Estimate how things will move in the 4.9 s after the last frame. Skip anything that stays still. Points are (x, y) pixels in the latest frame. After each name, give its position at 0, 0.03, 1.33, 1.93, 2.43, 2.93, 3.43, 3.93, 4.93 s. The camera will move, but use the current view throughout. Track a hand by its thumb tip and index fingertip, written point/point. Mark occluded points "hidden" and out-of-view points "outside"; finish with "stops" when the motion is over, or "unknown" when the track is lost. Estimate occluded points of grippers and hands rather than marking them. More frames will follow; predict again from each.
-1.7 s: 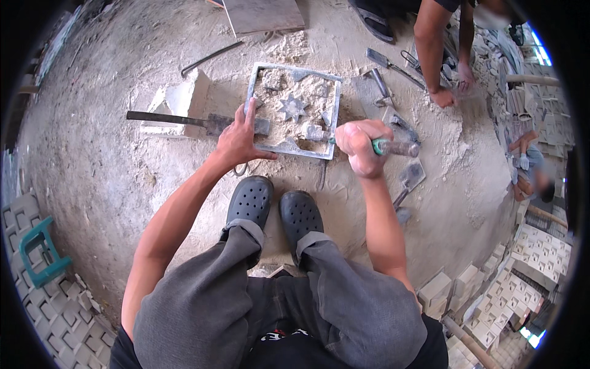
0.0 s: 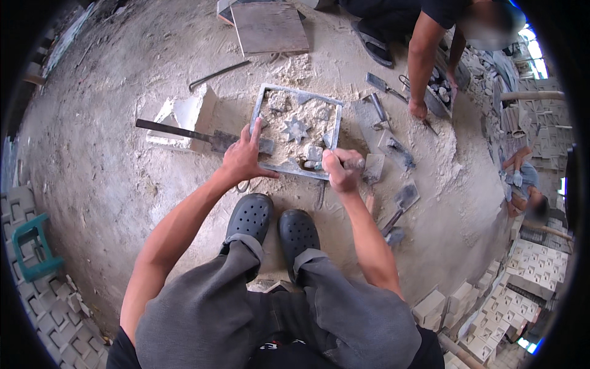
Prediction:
tamping rod with green-wrapped handle: (334, 161) (332, 161) (329, 156) (347, 155) (356, 151) (343, 153) (331, 154) (335, 155) (314, 158)
right hand: (326, 152)/(333, 170) (325, 152)/(333, 170) (318, 146)/(323, 166) (331, 138)/(332, 160) (340, 129)/(343, 152) (326, 134)/(328, 157) (313, 142)/(318, 163) (321, 145)/(325, 162) (298, 151)/(308, 167)

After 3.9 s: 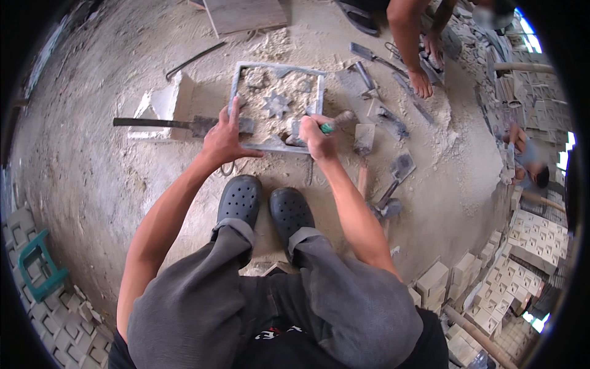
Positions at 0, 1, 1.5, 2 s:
tamping rod with green-wrapped handle: (319, 128) (296, 133) (327, 116) (336, 121)
right hand: (304, 119)/(309, 137) (278, 128)/(290, 143) (330, 88)/(340, 121) (339, 95)/(338, 119)

